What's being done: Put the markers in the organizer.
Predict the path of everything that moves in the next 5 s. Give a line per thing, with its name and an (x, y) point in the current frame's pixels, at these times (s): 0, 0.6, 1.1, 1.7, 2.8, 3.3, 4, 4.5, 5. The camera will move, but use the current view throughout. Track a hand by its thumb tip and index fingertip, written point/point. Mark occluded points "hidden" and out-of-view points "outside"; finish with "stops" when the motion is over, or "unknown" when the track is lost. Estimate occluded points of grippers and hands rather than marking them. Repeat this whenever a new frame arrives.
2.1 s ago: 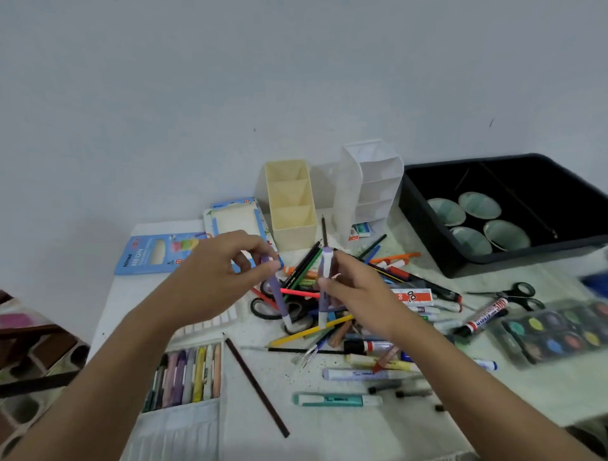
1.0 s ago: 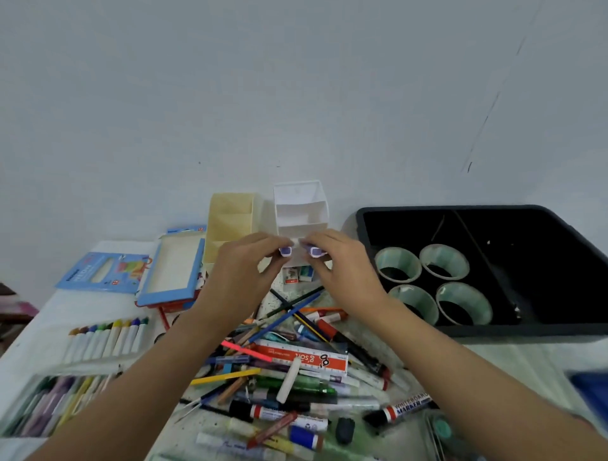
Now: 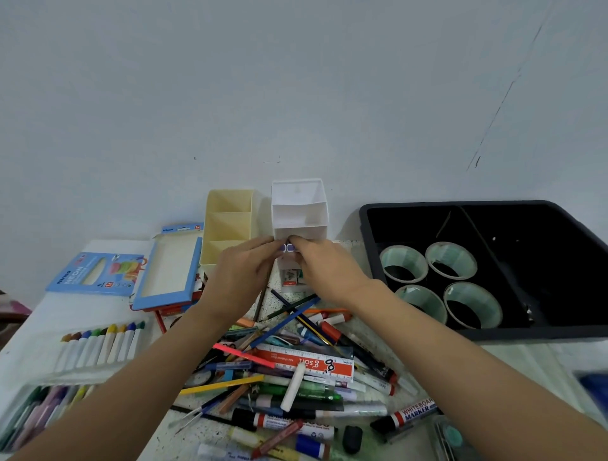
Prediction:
green highlighter: hidden hidden hidden hidden (225, 333) (220, 303) (281, 250) (278, 246) (287, 254)
orange highlighter: (246, 322) (246, 322) (246, 322) (246, 322) (248, 308) (292, 275) (331, 254) (334, 251) (320, 257)
left hand: (275, 256)/(285, 240) (266, 251)/(274, 238) (227, 319)/(238, 303) (218, 318)/(230, 304) (214, 331)/(220, 319) (227, 297)/(222, 301) (283, 235)/(281, 237) (281, 250)/(279, 240) (306, 261)/(299, 244)
right hand: (293, 250)/(290, 247) (299, 258)/(289, 247) (300, 324)/(292, 318) (265, 318)/(259, 320) (257, 297)/(253, 308) (297, 297)/(279, 291) (318, 261)/(317, 258) (319, 252)/(324, 251) (311, 260)/(311, 253)

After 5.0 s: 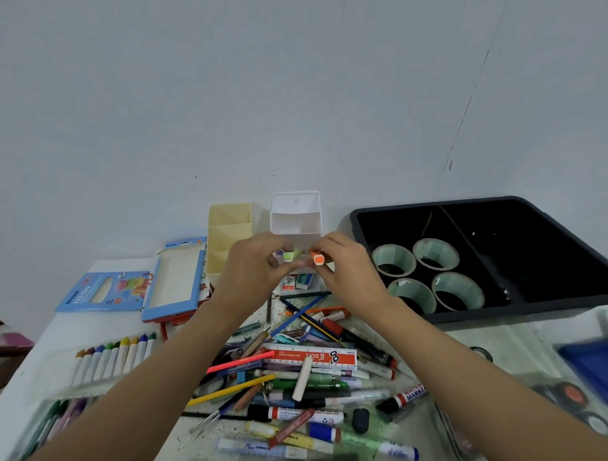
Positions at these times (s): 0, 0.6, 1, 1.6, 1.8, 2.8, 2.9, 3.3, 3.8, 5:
orange highlighter: (318, 259) (316, 255) (310, 254) hidden hidden (305, 253) stops
neon pink pencil: (236, 362) (236, 362) (236, 362) (236, 362) (236, 362) (243, 361) (240, 363) (244, 351) (254, 307) (269, 297)
left hand: (307, 260)/(299, 246) (305, 252)/(292, 252) (290, 254)/(294, 245) (293, 251)/(293, 248) (294, 250)/(294, 247) (217, 363)/(228, 351) (225, 373)/(237, 345) (231, 358)/(238, 346) (226, 348)/(227, 338) (164, 322)/(167, 325)
right hand: (311, 261)/(310, 254) (310, 259)/(317, 255) (304, 256)/(307, 250) (303, 252)/(301, 252) (303, 252)/(300, 250) (255, 352)/(252, 349) (253, 362)/(249, 349) (262, 346)/(254, 334) (280, 301)/(275, 304) (235, 319)/(236, 320)

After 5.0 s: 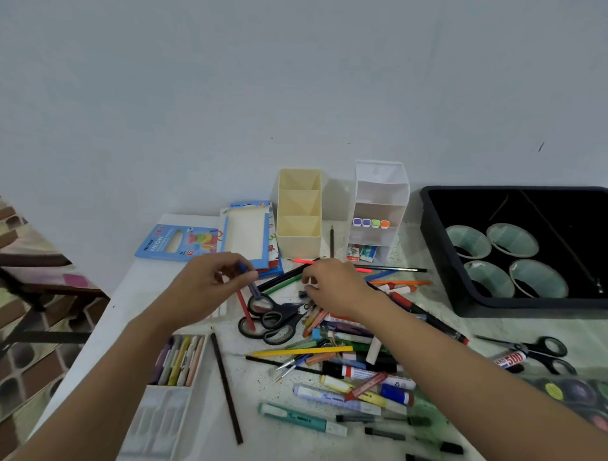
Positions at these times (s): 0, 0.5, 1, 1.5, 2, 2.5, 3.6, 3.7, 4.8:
blue crayon: (249, 279) (181, 296) (99, 343) (75, 361) (59, 374) (79, 373) hidden hidden hidden
dark teal crayon: (306, 294) (271, 307) (226, 325) (146, 375) (135, 383) (149, 388) (180, 414) (181, 416) (169, 420)
left hand: (256, 275)/(257, 278) (220, 283)/(211, 296) (143, 327)/(144, 332) (142, 337)/(134, 343) (133, 361)/(136, 342) (134, 355)/(137, 342) (177, 374)/(187, 352) (173, 377)/(188, 353) (205, 344)/(213, 343)
right hand: (307, 281)/(306, 282) (300, 284)/(297, 285) (220, 306)/(214, 302) (154, 356)/(153, 356) (146, 364)/(146, 360) (162, 365)/(160, 362) (185, 406)/(192, 386) (186, 406)/(197, 385) (197, 398)/(203, 380)

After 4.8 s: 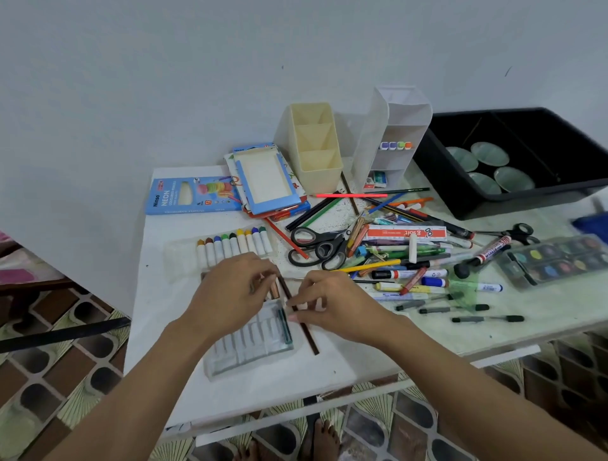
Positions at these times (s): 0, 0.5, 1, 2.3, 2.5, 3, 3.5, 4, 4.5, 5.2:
black marker with red cap: hidden hidden hidden (452, 226) (446, 228) (453, 202) (402, 156) (334, 105) (301, 140) (304, 139)
white marker with black cap: (488, 252) (488, 252) (488, 252) (485, 257) (481, 256) (473, 220) (432, 171) (369, 122) (323, 134) (314, 140)
left hand: (275, 274)/(281, 273) (268, 296)/(273, 285) (266, 296)/(270, 285) (449, 218)/(438, 216) (443, 221)/(432, 210) (454, 208)/(451, 200) (414, 145)/(395, 152) (342, 101)/(333, 105) (313, 146)/(307, 143) (416, 246)/(407, 249)
right hand: (288, 317)/(283, 304) (280, 323)/(275, 310) (279, 329)/(276, 309) (502, 256)/(477, 253) (490, 262)/(478, 254) (481, 224)/(473, 218) (436, 176)/(427, 167) (367, 116)/(369, 103) (322, 140)/(320, 131) (424, 228)/(424, 233)

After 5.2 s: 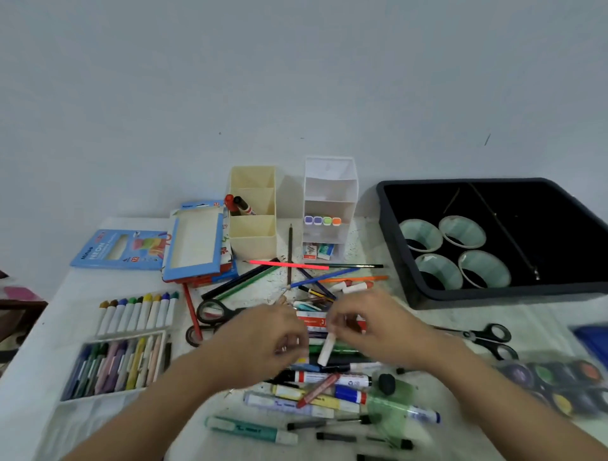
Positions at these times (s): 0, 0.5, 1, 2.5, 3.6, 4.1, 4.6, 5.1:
white marker with black cap: (323, 378) (325, 378) (315, 368) (235, 179) (240, 201) (248, 205) stops
gray marker with black cap: (348, 367) (339, 365) (350, 360) (274, 185) (260, 198) stops
red and white ruler sleeve: (318, 322) (318, 322) (318, 322) (318, 322) (318, 322) (318, 322) (336, 325) (358, 323)
left hand: (311, 349)/(305, 350) (301, 392)/(303, 385) (296, 365)/(298, 353) (235, 168)/(228, 159) (250, 208)/(252, 194) (287, 293)/(286, 289) (312, 339)/(304, 330) (324, 340)/(327, 317)
right hand: (330, 325)/(329, 332) (366, 376)/(374, 387) (367, 356)/(371, 358) (264, 185)/(262, 186) (264, 218)/(252, 194) (328, 307)/(322, 303) (358, 334)/(359, 323) (409, 333)/(393, 310)

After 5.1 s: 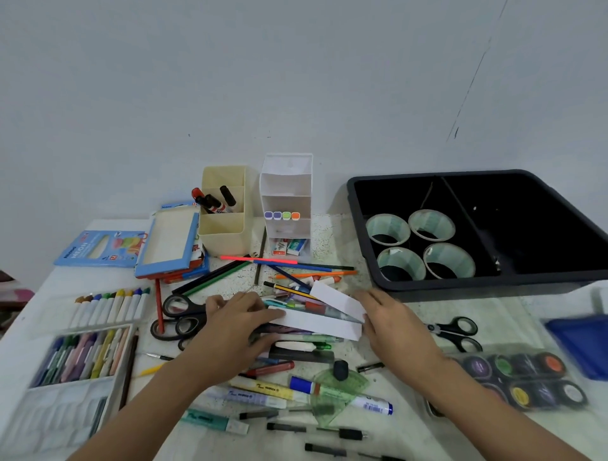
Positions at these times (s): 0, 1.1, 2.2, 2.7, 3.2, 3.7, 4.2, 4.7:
red and white ruler sleeve: (325, 317) (321, 317) (358, 293) (379, 306) stops
white marker with blue cap: hidden (315, 335) (315, 335) (299, 337) (293, 340) (246, 295) (165, 207) (165, 165)
left hand: (281, 331)/(287, 309) (305, 317)/(308, 304) (287, 328)/(285, 328) (282, 334)/(283, 321) (278, 336)/(272, 334) (236, 280)/(236, 273) (154, 199)/(159, 186) (153, 157)/(158, 147)
right hand: (372, 326)/(357, 304) (344, 323)/(346, 307) (358, 336)/(360, 335) (343, 341)/(331, 329) (314, 330)/(309, 329) (297, 318)/(298, 327) (245, 257)/(238, 244) (230, 252)/(227, 230)

